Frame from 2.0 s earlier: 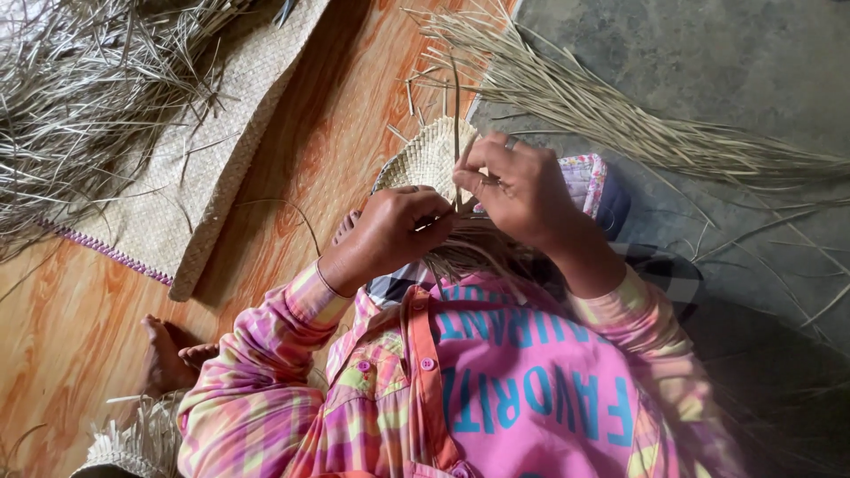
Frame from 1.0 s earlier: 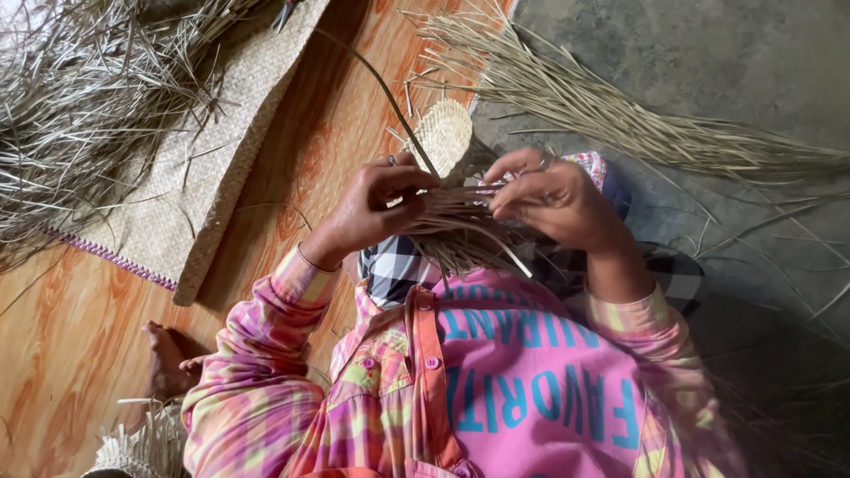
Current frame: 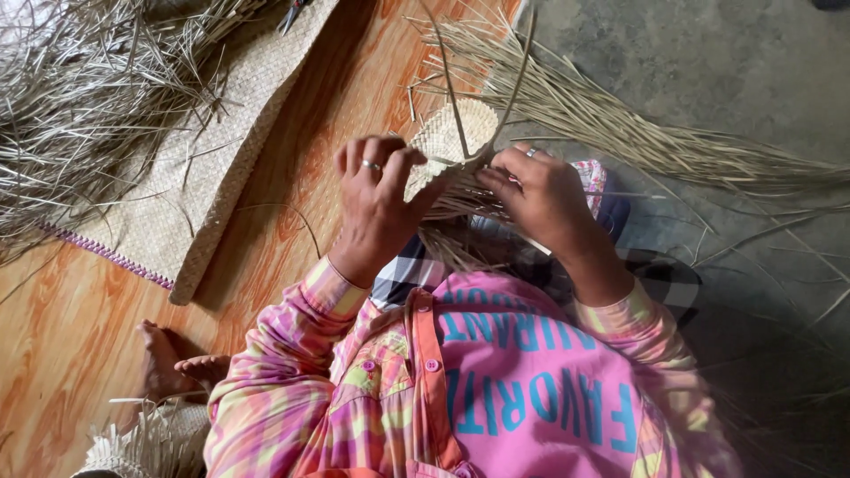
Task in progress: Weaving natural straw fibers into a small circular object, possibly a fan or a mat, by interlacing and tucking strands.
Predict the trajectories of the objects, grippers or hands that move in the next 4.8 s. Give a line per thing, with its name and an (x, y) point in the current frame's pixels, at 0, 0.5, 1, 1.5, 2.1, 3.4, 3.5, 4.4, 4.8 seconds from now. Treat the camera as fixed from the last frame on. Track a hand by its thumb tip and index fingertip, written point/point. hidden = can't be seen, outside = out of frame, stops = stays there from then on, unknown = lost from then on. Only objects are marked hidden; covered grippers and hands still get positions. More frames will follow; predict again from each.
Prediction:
left hand: (451, 173)/(424, 158) (454, 177)/(456, 169) (448, 174)/(444, 170) (444, 172)/(442, 166) (450, 183)/(449, 174) (450, 188)/(448, 182) stops
right hand: (480, 180)/(497, 174) (468, 182)/(461, 173) (468, 176)/(473, 157) (480, 179)/(489, 169) (447, 148)/(454, 149) (482, 187)/(471, 186) (480, 184)/(469, 187) (468, 186)/(467, 187) (459, 196)/(458, 187)

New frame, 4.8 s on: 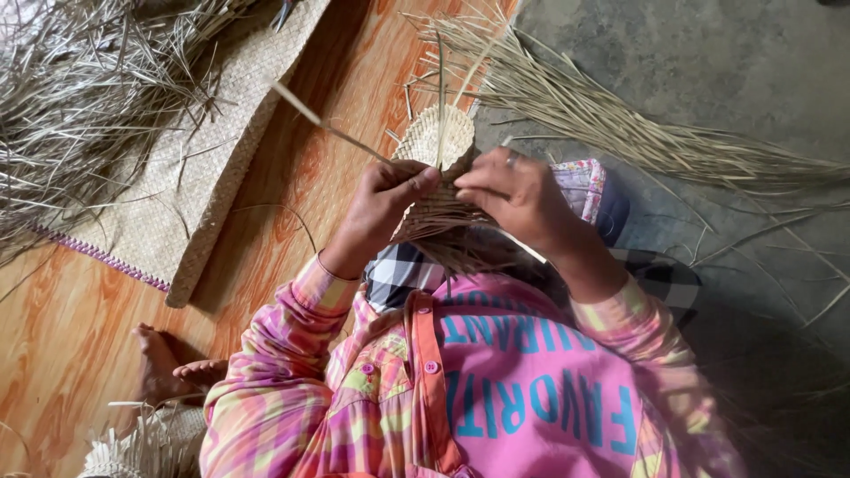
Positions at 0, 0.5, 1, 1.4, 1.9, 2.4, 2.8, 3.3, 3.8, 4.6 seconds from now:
partly woven straw piece with loose strands: (442, 179) (450, 177) (451, 179) (454, 178) (456, 180) (456, 181) (458, 182) (458, 181) (460, 182) (462, 187)
left hand: (438, 175)/(444, 183) (423, 159)/(434, 150) (410, 160)/(427, 144) (430, 172)/(437, 172) (448, 179)/(453, 176) (448, 184)/(450, 185) (454, 187)/(461, 183) (456, 190)/(463, 166) (460, 195)/(460, 176) (463, 207)/(465, 184)
right hand: (460, 194)/(458, 185) (474, 181)/(477, 177) (478, 185)/(481, 180) (484, 187)/(486, 180) (480, 192)/(485, 181) (479, 193)/(485, 187) (479, 190)/(484, 188) (480, 189)/(485, 187) (494, 202)/(493, 201) (495, 219)/(489, 212)

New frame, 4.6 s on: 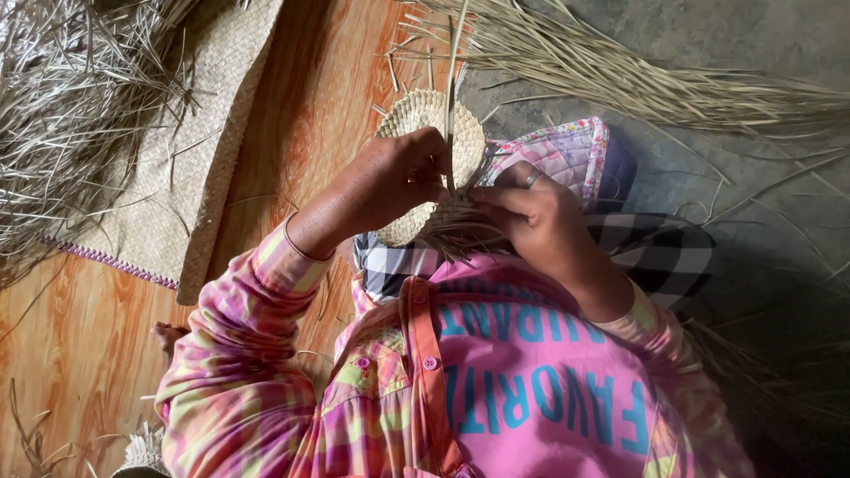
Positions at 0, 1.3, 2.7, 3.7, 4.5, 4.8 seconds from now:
partly woven straw piece with loose strands: (441, 175) (428, 156) (423, 155) (431, 161) (438, 175) (439, 171)
left hand: (444, 196)/(443, 171) (435, 178)/(420, 172) (444, 174)/(447, 153) (445, 172)/(447, 160) (443, 184)/(430, 164) (446, 190)/(436, 169)
right hand: (480, 206)/(472, 199) (475, 169)/(445, 163) (446, 161)/(446, 148) (454, 164)/(457, 163) (450, 193)/(461, 163) (464, 172)/(479, 168)

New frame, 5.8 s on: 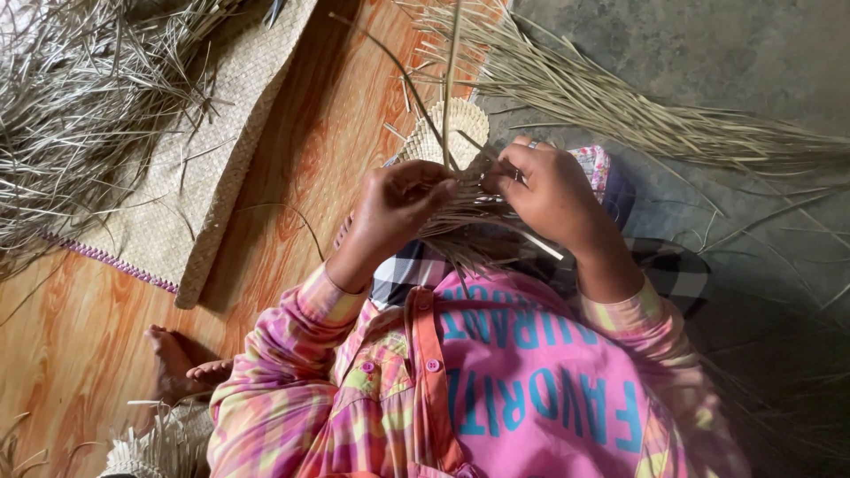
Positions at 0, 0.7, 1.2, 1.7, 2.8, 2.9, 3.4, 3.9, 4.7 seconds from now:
left hand: (459, 193)/(455, 179) (451, 185)/(459, 179) (459, 186)/(462, 178) (453, 191)/(458, 185) (457, 210)/(460, 209) (459, 192)/(463, 196) (442, 179)/(434, 172) (411, 168)/(406, 166) (474, 205)/(474, 203)
right hand: (492, 181)/(501, 180) (455, 179)/(467, 163) (461, 144)/(460, 138) (464, 116)/(472, 114) (426, 169)/(430, 168) (430, 165)/(434, 167) (461, 191)/(468, 184) (468, 187)/(468, 186) (467, 182)/(457, 169)

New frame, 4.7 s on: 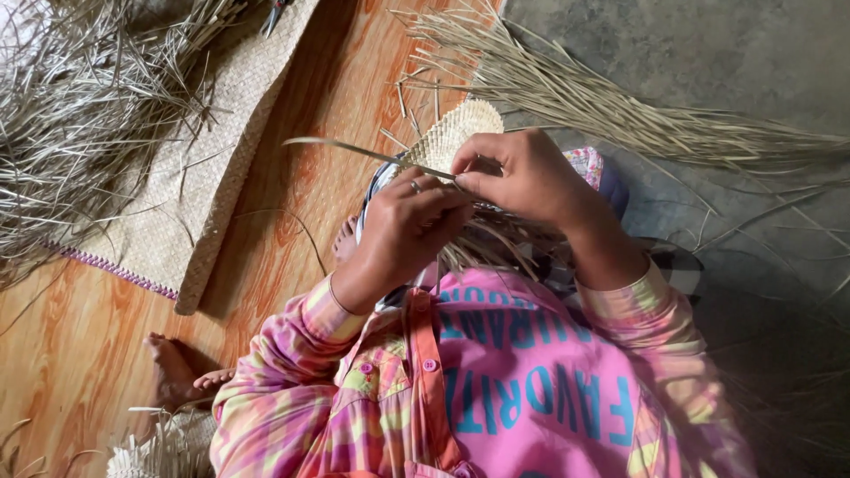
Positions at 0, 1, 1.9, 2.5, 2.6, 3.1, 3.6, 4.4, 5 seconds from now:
partly woven straw piece with loose strands: (449, 179) (456, 181) (452, 182) (442, 171) (439, 171) (434, 171) (430, 171) (437, 176) (438, 169)
left hand: (470, 207)/(471, 205) (452, 200)/(455, 193) (458, 183)/(451, 184) (411, 174)/(412, 178) (410, 175)/(412, 178) (405, 174)/(403, 180) (420, 187)/(407, 190) (421, 193)/(408, 194) (437, 185)/(415, 194)
right hand: (464, 185)/(455, 172) (458, 151)/(461, 157) (455, 138)/(460, 143) (512, 140)/(471, 151) (509, 150)/(474, 143) (455, 175)/(447, 176) (451, 167)/(442, 174) (462, 182)/(447, 183) (460, 174)/(443, 179)

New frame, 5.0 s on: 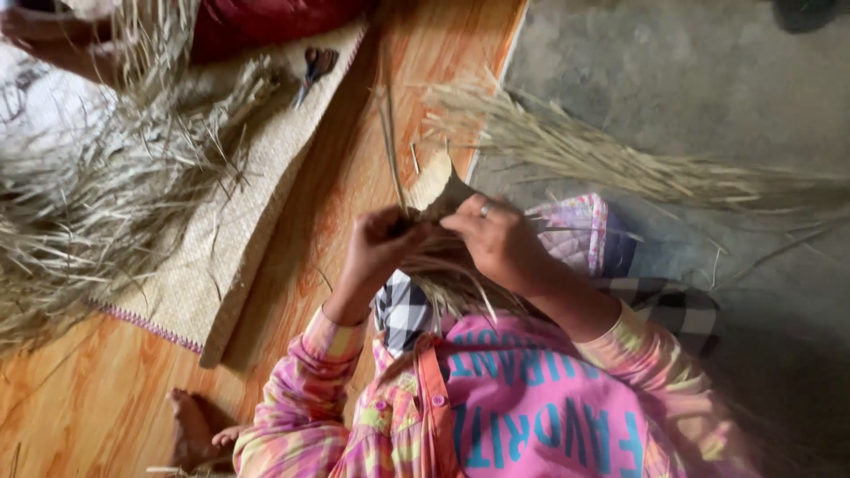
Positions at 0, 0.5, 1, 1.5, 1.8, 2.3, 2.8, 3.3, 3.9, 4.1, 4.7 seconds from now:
partly woven straw piece with loose strands: (438, 216) (444, 211) (463, 206) (454, 206) (459, 219) (455, 228) (459, 228) (463, 221) (463, 220) (464, 222) (472, 240)
left hand: (438, 231)/(419, 240) (437, 225)/(432, 217) (455, 226)/(446, 219) (456, 235)/(448, 218) (456, 235)/(450, 223) (462, 242)/(455, 234) (466, 250)/(450, 235) (463, 250)/(451, 231) (466, 230)/(455, 233) (466, 237)/(460, 236) (463, 239)/(465, 245)
right hand: (458, 220)/(443, 225) (464, 217)/(447, 213) (490, 215)/(480, 217) (489, 213)/(483, 214) (486, 216)/(475, 218) (478, 229)/(473, 230) (477, 232)/(474, 227) (486, 227)/(481, 225) (491, 226)/(472, 222) (482, 229)/(480, 230) (489, 247)/(489, 247)

